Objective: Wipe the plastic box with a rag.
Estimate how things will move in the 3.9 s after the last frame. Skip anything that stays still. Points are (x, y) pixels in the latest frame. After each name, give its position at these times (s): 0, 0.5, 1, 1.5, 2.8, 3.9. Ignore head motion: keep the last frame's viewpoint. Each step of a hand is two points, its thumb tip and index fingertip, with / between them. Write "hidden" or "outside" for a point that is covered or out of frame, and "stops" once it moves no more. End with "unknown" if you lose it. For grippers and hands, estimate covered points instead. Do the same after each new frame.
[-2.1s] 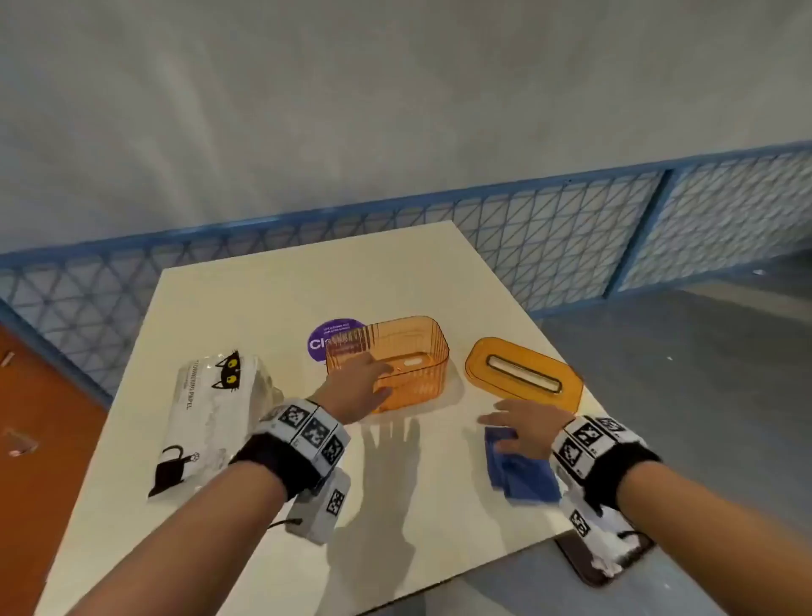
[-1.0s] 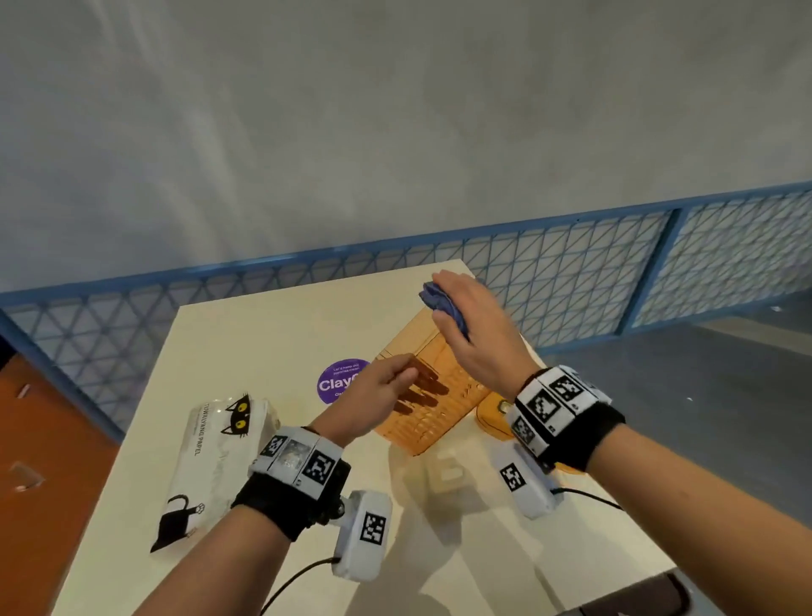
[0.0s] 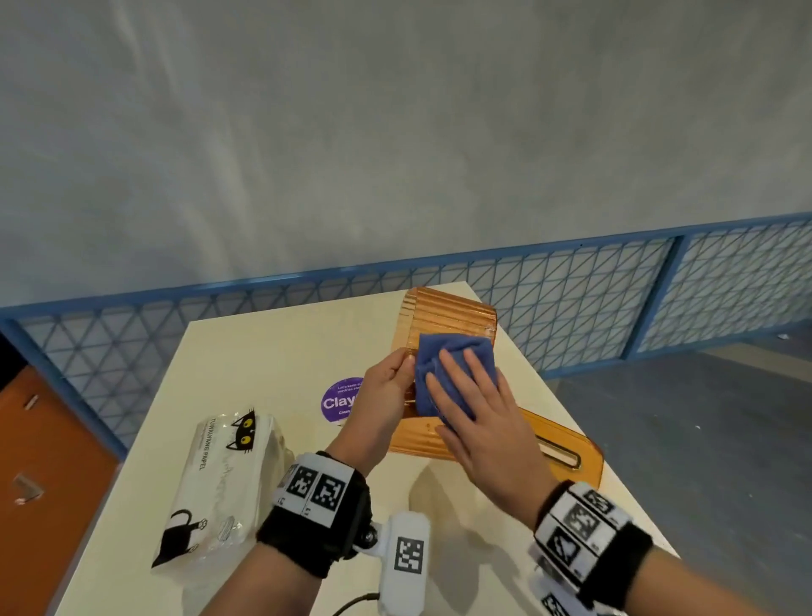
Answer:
orange ribbed plastic box: (439, 371) (424, 344) (404, 319) (405, 338) (408, 421) (382, 415)
blue rag: (453, 370) (442, 362) (430, 364) (420, 343) (401, 347) (382, 382)
left hand: (413, 351)/(438, 352) (393, 328)/(420, 322) (371, 310)/(403, 305) (373, 315)/(398, 304) (367, 345)/(400, 338) (344, 385)/(378, 376)
right hand: (438, 416)/(431, 368) (420, 400)/(411, 353) (416, 407)/(392, 365) (404, 389)/(385, 344) (387, 378)/(369, 335) (392, 411)/(363, 386)

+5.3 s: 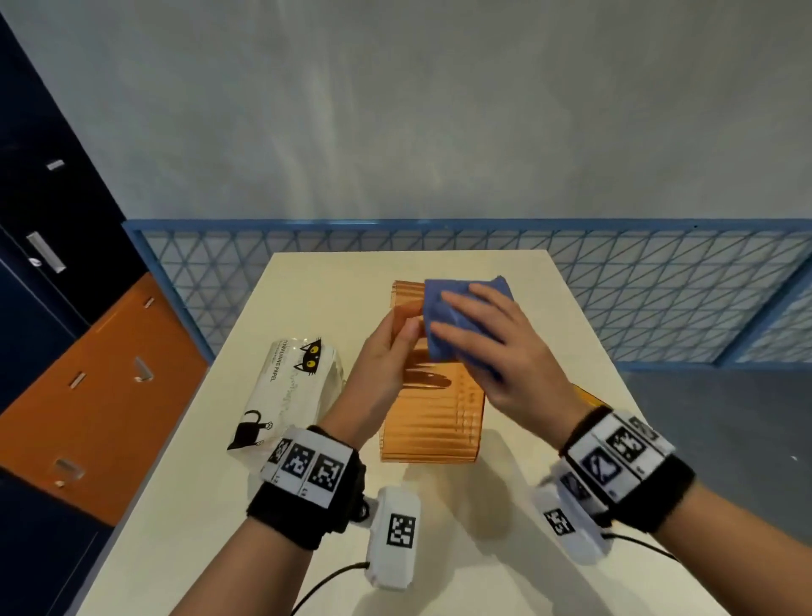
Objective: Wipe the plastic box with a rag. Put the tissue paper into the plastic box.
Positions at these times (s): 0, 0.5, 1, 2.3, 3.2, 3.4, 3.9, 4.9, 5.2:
orange ribbed plastic box: (434, 375) (440, 370) (430, 371) (424, 397) (411, 408) stops
blue rag: (466, 315) (456, 285) (460, 301) (525, 459) (506, 489) (500, 499) stops
tissue pack with cat-print plastic wrapper: (288, 396) (288, 396) (288, 396) (288, 396) (288, 396) (288, 396) (251, 411) (237, 418) (237, 418)
left hand: (414, 315)/(435, 303) (439, 369)/(458, 357) (454, 397)/(473, 394) (459, 429)/(477, 427) (379, 380)/(379, 353) (310, 446)/(290, 383) (216, 421)/(233, 409) (237, 454)/(237, 435) (311, 398)/(298, 394)
right hand: (458, 352)/(435, 316) (452, 281)/(433, 254) (468, 295)/(446, 295) (531, 458)/(529, 438) (443, 409)/(430, 375) (387, 431)/(363, 405) (352, 397)/(345, 397) (357, 405)/(341, 401) (445, 367)/(437, 343)

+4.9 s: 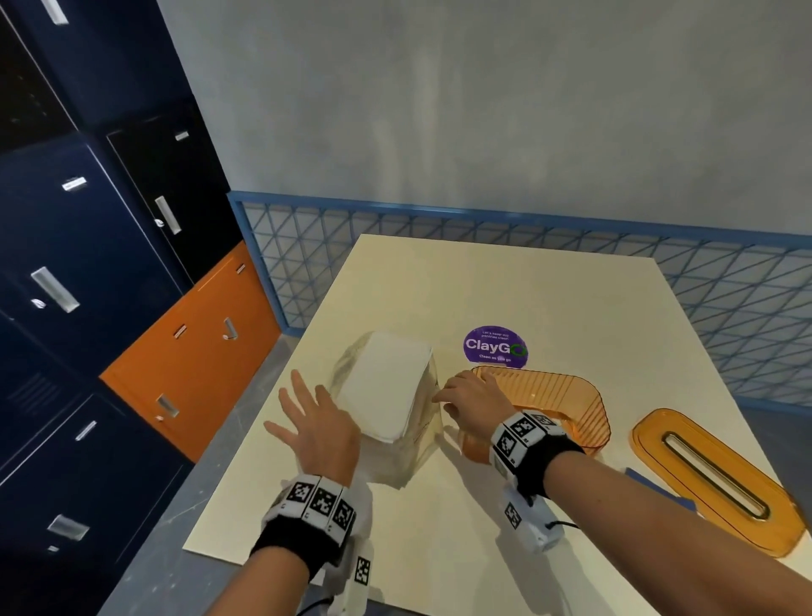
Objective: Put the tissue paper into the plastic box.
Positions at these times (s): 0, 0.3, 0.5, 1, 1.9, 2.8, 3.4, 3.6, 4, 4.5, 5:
bunch of white tissues: hidden hidden hidden hidden (387, 349) (430, 358) (394, 355) (383, 335) (388, 361) (395, 357) (387, 357)
left hand: (330, 428)/(330, 409) (403, 386)/(389, 379) (417, 392)/(386, 380) (400, 383)/(393, 379) (393, 368)/(381, 362) (433, 412)/(423, 381) (353, 366)/(349, 343) (338, 337)/(327, 301) (348, 373)/(325, 333) (354, 376)/(332, 337) (345, 370)/(332, 352)
right hand: (447, 400)/(430, 393) (544, 375)/(536, 348) (598, 407)/(600, 384) (585, 411)/(584, 401) (586, 411)/(583, 400) (440, 343)/(434, 333) (428, 332)/(420, 324) (425, 324)/(415, 306) (429, 350)/(422, 335) (436, 359)/(429, 335) (429, 356)/(425, 334)

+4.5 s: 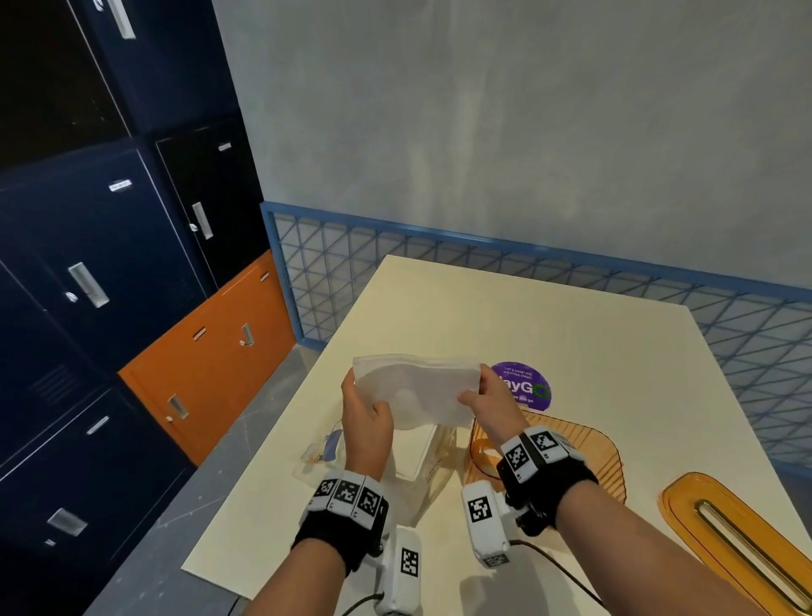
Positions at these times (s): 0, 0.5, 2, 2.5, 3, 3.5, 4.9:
bunch of white tissues: (417, 390) (410, 390) (549, 466) stops
bunch of white tissues: hidden hidden hidden hidden hidden (414, 381) (464, 364)
left hand: (374, 406)/(355, 363) (365, 399)/(354, 378) (503, 447)/(498, 437) (487, 394)/(491, 390) (433, 410)/(416, 397) (410, 407)/(410, 395) (414, 368)/(417, 344)
right hand: (460, 397)/(454, 370) (453, 392)/(450, 369) (579, 463)/(578, 460) (607, 430)/(594, 427) (616, 464)/(610, 464) (615, 466)/(609, 469) (497, 377)/(498, 362)

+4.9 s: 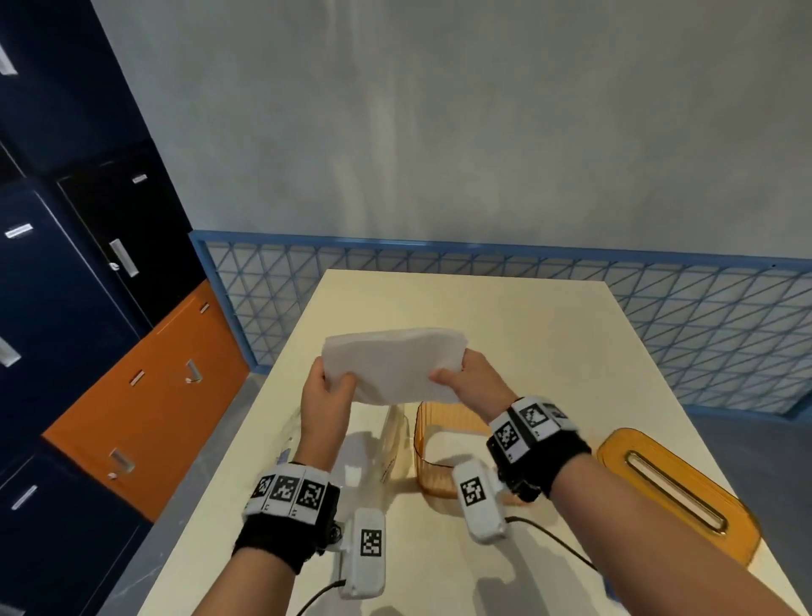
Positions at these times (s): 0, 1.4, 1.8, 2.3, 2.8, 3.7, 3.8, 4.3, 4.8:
bunch of white tissues: (393, 363) (482, 445) (481, 447) (484, 450) (484, 450) (484, 450) (484, 450) (484, 450) hidden
bunch of white tissues: hidden hidden hidden hidden (358, 395) (473, 385) (481, 392) (477, 388) (483, 431)
left hand: (349, 375)/(349, 351) (440, 471)/(445, 439) (451, 442)/(444, 445) (395, 405)/(372, 397) (376, 408)/(361, 406) (424, 404)/(453, 379) (445, 430)/(470, 397) (424, 388)/(444, 391) (429, 416)/(421, 371)
right hand: (430, 371)/(430, 356) (524, 428)/(521, 412) (506, 452)/(507, 449) (544, 427)/(544, 405) (551, 428)/(544, 425) (480, 341)/(458, 375) (472, 374)/(461, 377) (501, 371)/(487, 365) (520, 423)/(520, 420)

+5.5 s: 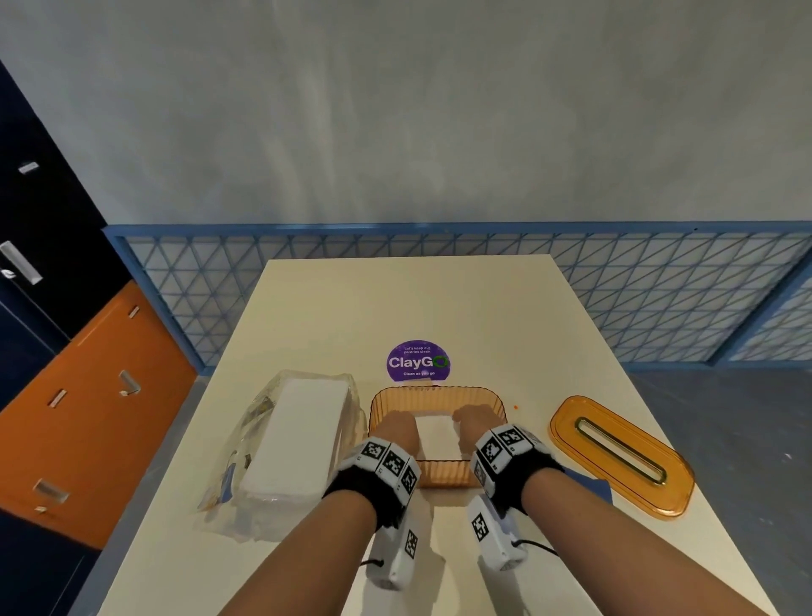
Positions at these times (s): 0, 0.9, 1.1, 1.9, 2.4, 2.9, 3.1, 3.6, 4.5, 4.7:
bunch of white tissues: hidden hidden (307, 400) (334, 355) (446, 371) (436, 406) (440, 422) (438, 437) stops
left hand: (404, 430)/(402, 429) (335, 414)/(313, 404) (325, 418)/(317, 408) (305, 375)/(317, 370) (401, 395)/(386, 358) (376, 401)/(365, 367) (378, 416)/(383, 384) (404, 450)/(403, 422) (346, 421)/(317, 408) (328, 417)/(312, 409)
right hand: (463, 430)/(459, 418) (503, 413)/(494, 401) (505, 416)/(494, 393) (476, 377)/(483, 369) (453, 361)/(444, 341) (490, 413)/(485, 402) (487, 414)/(483, 426) (475, 410)/(471, 397) (500, 418)/(489, 401) (500, 423)/(490, 409)

